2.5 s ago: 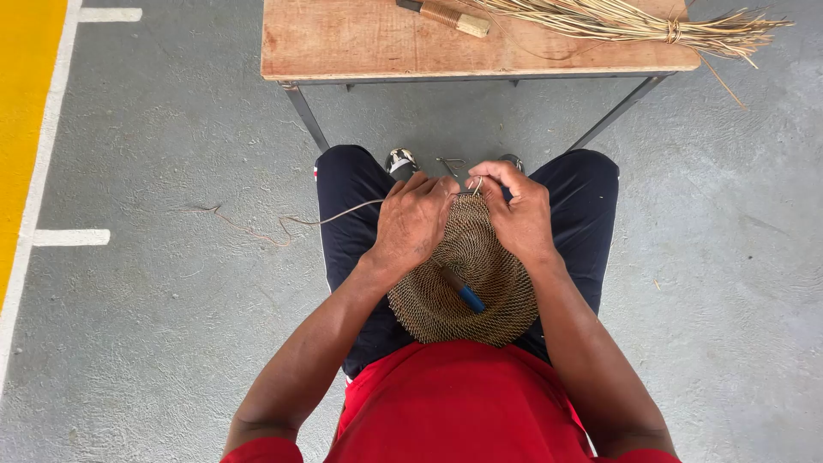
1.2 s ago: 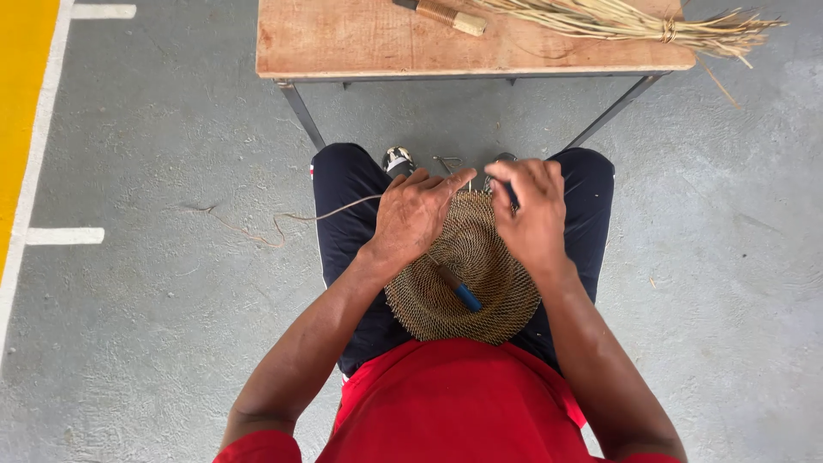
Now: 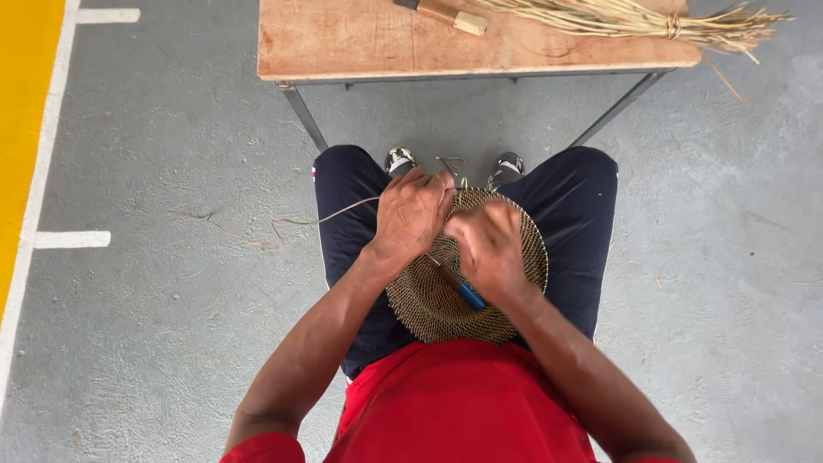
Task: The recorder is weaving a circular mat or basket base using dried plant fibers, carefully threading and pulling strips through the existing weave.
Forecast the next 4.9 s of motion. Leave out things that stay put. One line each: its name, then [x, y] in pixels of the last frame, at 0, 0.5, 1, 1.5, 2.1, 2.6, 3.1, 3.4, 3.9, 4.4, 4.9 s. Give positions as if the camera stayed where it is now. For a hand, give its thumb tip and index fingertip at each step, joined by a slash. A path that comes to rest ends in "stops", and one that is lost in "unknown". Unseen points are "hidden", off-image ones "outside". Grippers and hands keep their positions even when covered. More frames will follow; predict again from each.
long thin weaving fiber: [337, 212] [335, 212] [336, 190] [345, 213] [339, 194] [340, 193] [336, 207] stops
left hand: [449, 189]/[441, 191] [452, 194]/[441, 192] [455, 182]/[449, 177] [464, 205]/[461, 196] [462, 204]/[458, 198] [466, 202]/[456, 193] [455, 204]/[454, 188] [456, 199]/[456, 184] [458, 200]/[466, 170] [455, 200]/[465, 178] [454, 193]/[455, 183]
right hand: [452, 227]/[455, 232] [460, 203]/[466, 197] [513, 199]/[523, 183] [494, 209]/[496, 200] [475, 198]/[479, 197] [472, 184]/[473, 171] [474, 196]/[470, 178] [474, 199]/[470, 183] [470, 196]/[466, 190] [463, 203]/[467, 198] [469, 214]/[474, 201]

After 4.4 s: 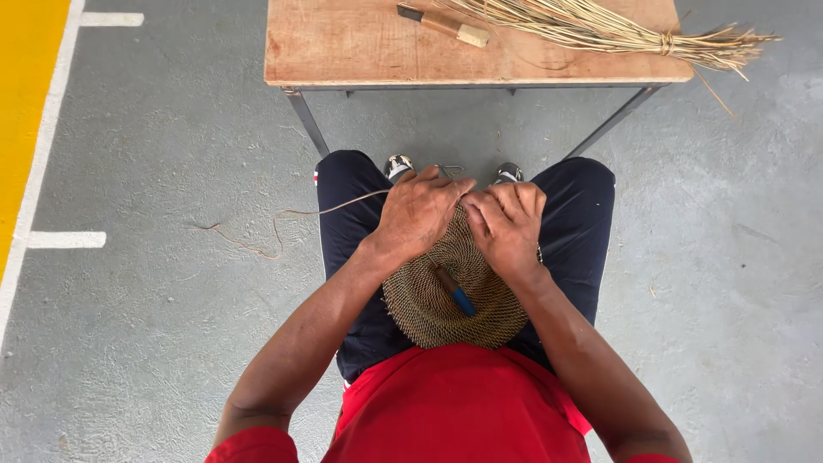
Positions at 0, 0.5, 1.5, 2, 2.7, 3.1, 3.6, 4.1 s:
left hand: [456, 201]/[466, 180] [456, 195]/[456, 185] [451, 207]/[452, 187] stops
right hand: [465, 204]/[469, 200] [470, 216]/[476, 203] [472, 195]/[474, 186] [468, 201]/[473, 195] [463, 211]/[491, 184] [460, 211]/[486, 178] [481, 197]/[494, 180] [470, 209]/[479, 204]

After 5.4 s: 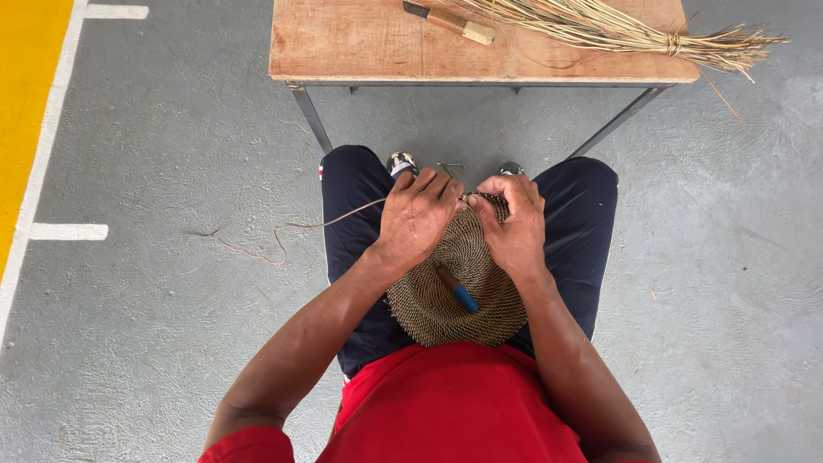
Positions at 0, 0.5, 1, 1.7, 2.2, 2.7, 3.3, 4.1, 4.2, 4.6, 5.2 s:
blue-handled awl: [459, 291] [459, 291] [459, 291] [459, 291] [457, 259] [457, 260] [468, 254] [484, 269] stops
wooden-handled knife: [449, 22] [449, 22] [449, 22] [449, 22] [449, 22] [449, 22] [449, 22] [449, 22] [449, 22] [441, 40] hidden
long thin weaving fiber: [339, 219] [339, 220] [341, 213] [342, 212] [341, 211] [338, 212] [340, 210] [351, 197] [351, 196] [356, 191] [349, 196]
left hand: [462, 210]/[452, 191] [466, 210]/[456, 187] [460, 202]/[453, 192] [455, 199]/[456, 196] [455, 197]/[453, 197] [458, 198]/[453, 198] [457, 202]/[450, 199] [451, 190]/[452, 179] stops
right hand: [470, 199]/[481, 191] [473, 197]/[473, 191] [469, 191]/[478, 197] [454, 264]/[466, 246] [464, 244]/[461, 237] [452, 231]/[456, 230] [468, 217]/[456, 220] [457, 194]/[471, 190] [455, 109]/[456, 100] [441, 54]/[445, 34] [429, 72]/[433, 62]

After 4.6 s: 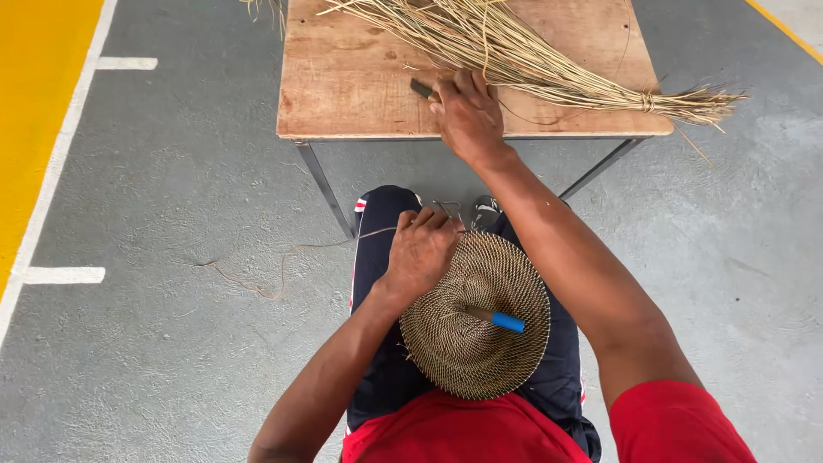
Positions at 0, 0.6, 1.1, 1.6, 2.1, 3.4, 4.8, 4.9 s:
round woven mat: [475, 315] [473, 319] [463, 324] [413, 320] [420, 311] [437, 330] [443, 328] [444, 331]
long thin weaving fiber: [355, 238] [349, 244] [319, 267] [243, 312] [255, 328] [278, 328] [284, 317] [288, 314]
left hand: [457, 235]/[455, 227] [454, 235]/[450, 232] [423, 252]/[423, 247] [337, 280]/[334, 268] [347, 270]/[342, 261] [375, 276]/[368, 268] [389, 264]/[388, 256] [395, 265]/[392, 258]
right hand: [434, 106]/[438, 88] [424, 124]/[428, 115] [514, 156]/[509, 147] [572, 255]/[565, 250] [561, 259]/[556, 252] [539, 275]/[535, 268] [565, 266]/[562, 259] [584, 273]/[583, 265]

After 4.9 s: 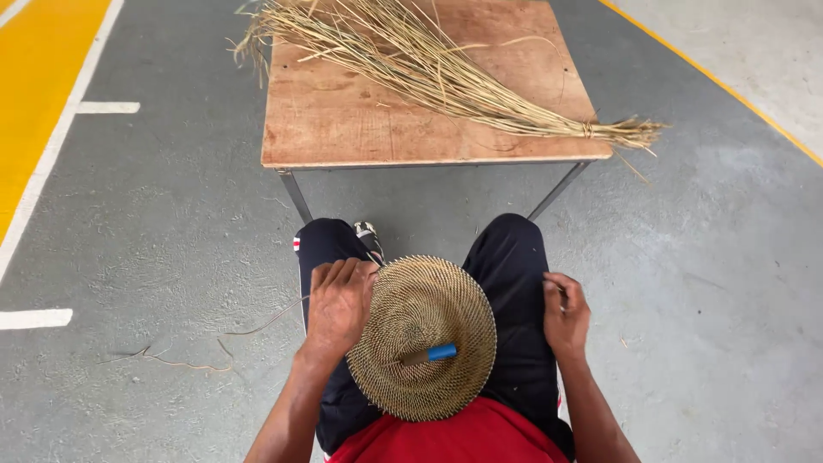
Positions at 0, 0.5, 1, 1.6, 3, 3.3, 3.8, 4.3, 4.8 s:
round woven mat: [420, 338] [428, 333] [440, 328] [439, 322] stops
long thin weaving fiber: [267, 323] [280, 306] [317, 274] [314, 294] [317, 247] [326, 292] [315, 306] [313, 298] [313, 293]
left hand: [373, 275]/[370, 269] [385, 268]/[383, 259] [421, 261]/[424, 252] [429, 259]/[421, 250] [408, 246]/[415, 239] [417, 249]/[417, 243] [421, 252]/[419, 246] [415, 252]/[416, 248] [416, 255]/[417, 249]
right hand: [551, 284]/[550, 277] [535, 353]/[528, 355] [533, 258]/[535, 249] [448, 255]/[452, 250] [447, 254]/[447, 243] [450, 252]/[450, 243] [451, 252]/[451, 243] [449, 251]/[448, 241] [428, 254]/[429, 246]

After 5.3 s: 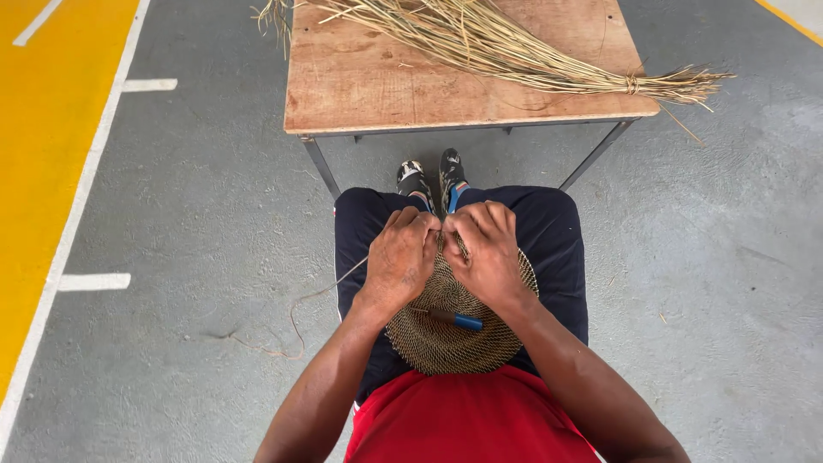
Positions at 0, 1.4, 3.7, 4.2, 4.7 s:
right hand: [448, 238]/[449, 228] [531, 236]/[535, 225] unknown

